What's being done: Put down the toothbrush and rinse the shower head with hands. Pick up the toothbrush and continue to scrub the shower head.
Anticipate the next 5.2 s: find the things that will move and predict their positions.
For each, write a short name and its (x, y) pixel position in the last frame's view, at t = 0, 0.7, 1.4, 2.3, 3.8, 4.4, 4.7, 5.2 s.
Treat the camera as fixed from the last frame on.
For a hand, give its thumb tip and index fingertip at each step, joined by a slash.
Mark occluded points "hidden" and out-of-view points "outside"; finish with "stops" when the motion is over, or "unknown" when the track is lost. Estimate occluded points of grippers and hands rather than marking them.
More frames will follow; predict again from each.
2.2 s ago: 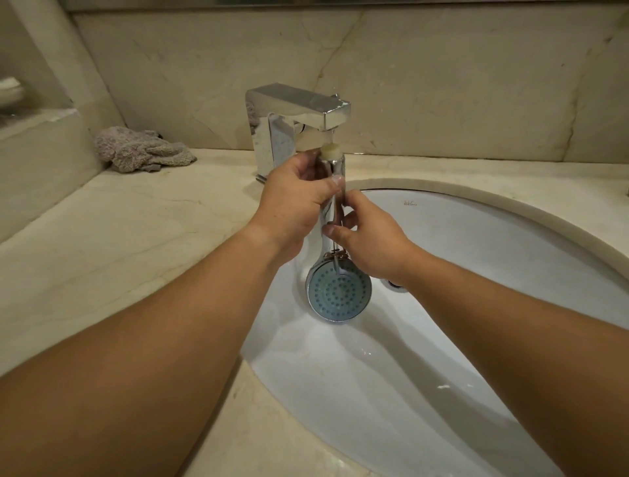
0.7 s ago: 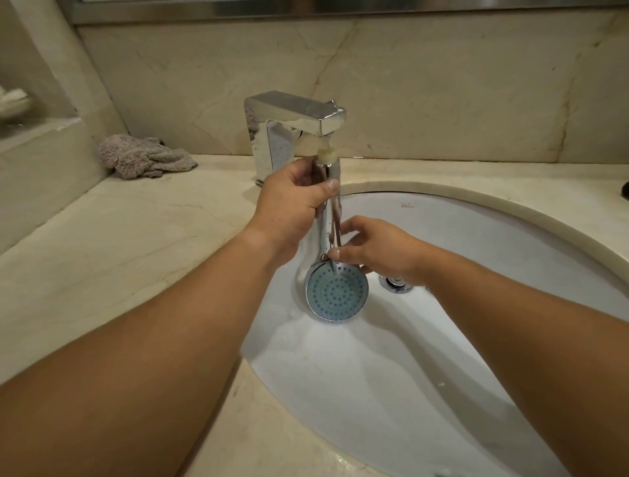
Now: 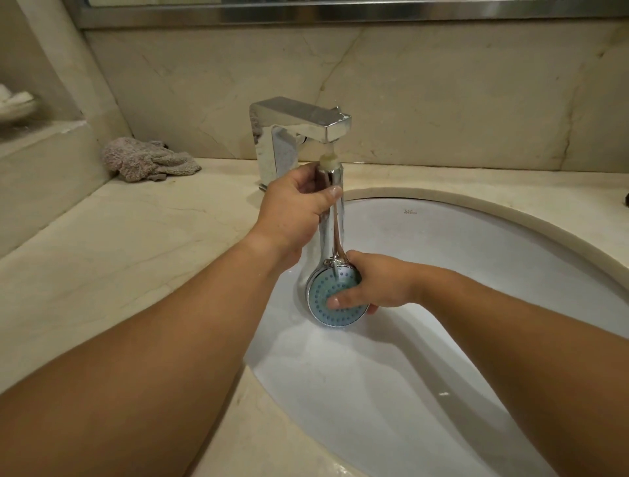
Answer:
chrome shower head with blue face: (334, 261) (336, 263) (335, 263) (356, 277) (337, 253) (345, 246) stops
white and blue toothbrush: hidden hidden hidden hidden hidden (395, 277) (410, 284) (433, 295)
left hand: (337, 192)/(338, 171) (336, 192)/(336, 171) (337, 192)/(339, 173) (329, 186)/(353, 185) (335, 215)/(336, 211) (319, 191)/(340, 192) (323, 191)/(350, 196) (326, 195)/(341, 204)
right hand: (329, 303)/(335, 275) (327, 241)/(331, 244) (325, 244)/(330, 241) (334, 259)/(337, 249) (356, 256)/(344, 257) (321, 226)/(356, 184) (356, 170)/(360, 186) (426, 278)/(429, 285)

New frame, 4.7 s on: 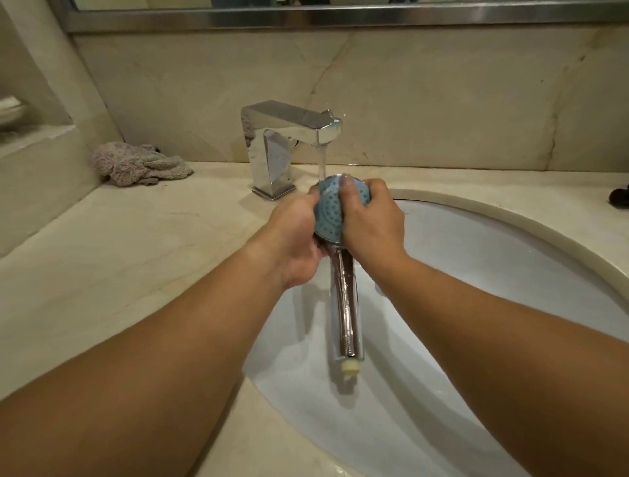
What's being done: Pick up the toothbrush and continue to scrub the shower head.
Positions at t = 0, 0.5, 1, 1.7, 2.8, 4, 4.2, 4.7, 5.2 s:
chrome shower head with blue face: (340, 250) (337, 251) (330, 247) (332, 240) (332, 245) (326, 243) (325, 245) (322, 242) (320, 241)
white and blue toothbrush: (403, 284) (426, 294) (401, 240) (376, 219) (372, 215) (370, 232) (374, 238) (378, 242) (378, 236)
left hand: (316, 193)/(342, 198) (319, 197)/(334, 206) (316, 189)/(329, 200) (313, 186)/(344, 193) (306, 185)/(342, 195) (298, 186)/(330, 193) (294, 188)/(326, 192) (284, 188)/(312, 187) (285, 186)/(310, 186)
right hand: (348, 172)/(352, 188) (419, 277)/(422, 285) (389, 221)/(392, 225) (363, 219)/(366, 221) (361, 221)/(359, 216) (358, 235)/(355, 233) (360, 233)/(361, 233) (361, 233)/(369, 239) (371, 231)/(371, 235)

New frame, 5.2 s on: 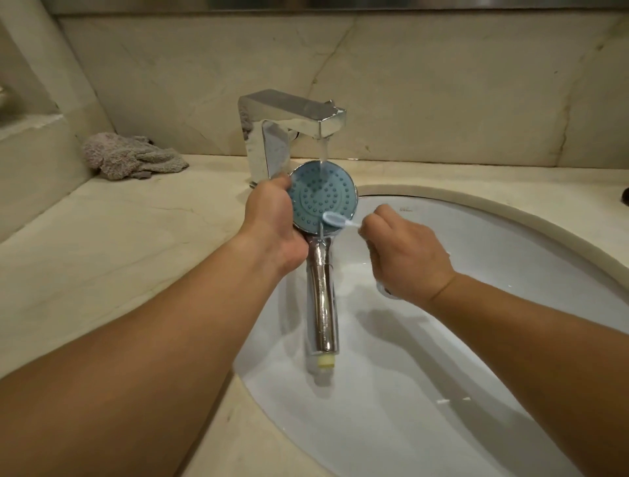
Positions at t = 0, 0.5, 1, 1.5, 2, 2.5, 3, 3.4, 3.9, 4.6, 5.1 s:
chrome shower head with blue face: (320, 239) (322, 236) (328, 237) (328, 236) (330, 239) (330, 243) (328, 241) (331, 234) (326, 230) stops
white and blue toothbrush: (383, 235) (387, 211) (394, 202) (384, 202) (381, 210) (378, 216) (375, 221) (393, 203) (394, 208) (396, 211) (383, 216)
left hand: (284, 181)/(311, 181) (285, 179)/(313, 178) (289, 176)/(316, 176) (296, 172)/(332, 178) (313, 179)/(347, 182) (312, 179)/(347, 186) (310, 179)/(343, 185) (299, 177)/(334, 180) (287, 176)/(311, 177) (286, 177)/(309, 173) (286, 169)/(316, 171)
right hand: (374, 229)/(374, 234) (380, 217)/(380, 222) (382, 204)/(383, 213) (373, 201)/(374, 206) (365, 214)/(362, 205) (364, 222)/(359, 210) (363, 231)/(356, 221) (379, 212)/(377, 207) (379, 213)/(381, 213) (384, 213)/(388, 219) (365, 204)/(366, 206)

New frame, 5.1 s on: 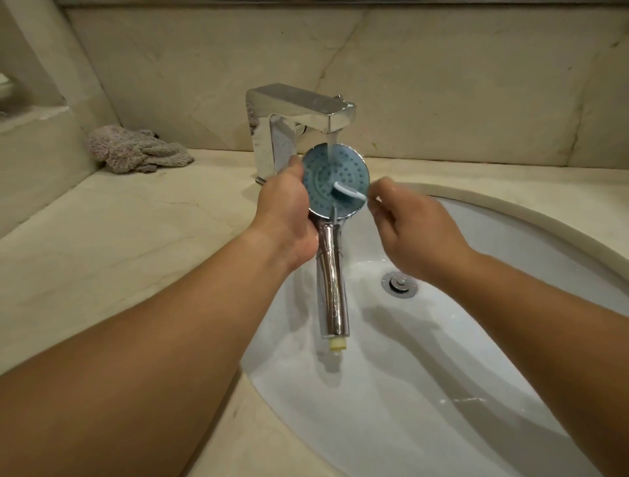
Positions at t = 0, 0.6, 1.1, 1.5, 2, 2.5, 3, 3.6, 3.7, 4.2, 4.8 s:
chrome shower head with blue face: (330, 222) (327, 223) (328, 223) (332, 226) (332, 236) (332, 244) (331, 243) (332, 240) (332, 242) (325, 231) (326, 232)
white and blue toothbrush: (391, 212) (400, 214) (401, 209) (391, 217) (383, 219) (385, 222) (386, 220) (399, 201) (399, 206) (400, 220) (392, 221)
left hand: (293, 164)/(323, 166) (301, 151)/(327, 163) (298, 152)/(323, 163) (302, 155)/(329, 168) (304, 171)/(338, 179) (308, 176)/(341, 187) (310, 175)/(341, 186) (303, 173)/(333, 182) (299, 175)/(330, 182) (284, 174)/(310, 176) (290, 173)/(314, 177)
right hand: (373, 200)/(374, 202) (367, 206)/(363, 208) (369, 196)/(368, 198) (361, 207)/(360, 208) (358, 218)/(356, 215) (359, 219)/(358, 216) (358, 217)/(359, 212) (375, 198)/(374, 199) (375, 200)/(376, 203) (379, 211)/(379, 216) (375, 217)/(373, 219)

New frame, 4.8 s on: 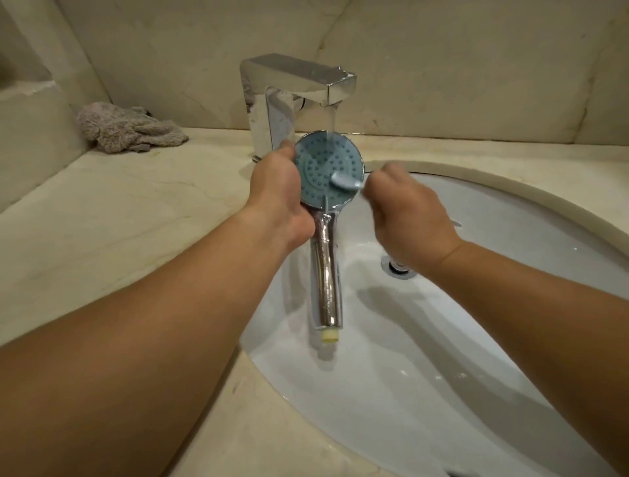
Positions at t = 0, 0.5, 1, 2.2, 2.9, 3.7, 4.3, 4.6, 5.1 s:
white and blue toothbrush: (393, 200) (398, 185) (401, 182) (394, 187) (397, 204) (404, 195) (403, 191) (395, 204) (389, 190)
left hand: (288, 151)/(313, 155) (294, 148)/(319, 154) (302, 146)/(333, 154) (310, 151)/(346, 157) (294, 151)/(327, 153) (293, 151)/(319, 147) (295, 147)/(318, 148) (295, 149)/(327, 150) (303, 149)/(340, 155)
right hand: (375, 196)/(374, 198) (382, 177)/(382, 183) (386, 171)/(386, 178) (376, 191)/(368, 188) (378, 198)/(370, 196) (390, 191)/(386, 195) (387, 187)/(381, 188) (377, 197)/(369, 196) (373, 191)/(362, 185)

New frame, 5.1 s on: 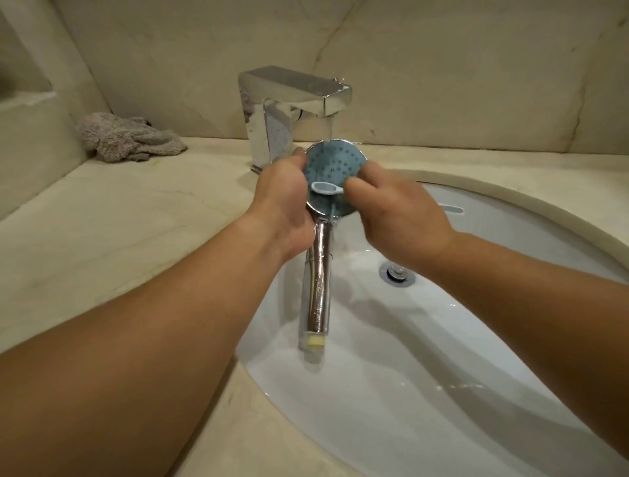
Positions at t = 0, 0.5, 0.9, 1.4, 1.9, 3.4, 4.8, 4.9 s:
white and blue toothbrush: (385, 199) (385, 188) (391, 181) (403, 187) (393, 188) (397, 196) (381, 185) (388, 181)
left hand: (301, 158)/(337, 164) (303, 159)/(337, 164) (311, 159)/(345, 165) (300, 158)/(335, 163) (302, 159)/(335, 165) (289, 158)/(320, 161) (307, 157)/(342, 160) (310, 160)/(342, 161)
right hand: (370, 199)/(358, 194) (358, 187)/(353, 179) (363, 188)/(357, 179) (385, 191)/(370, 188) (375, 190)/(361, 187) (380, 184)/(377, 191) (350, 189)/(346, 181) (358, 187)/(353, 179)

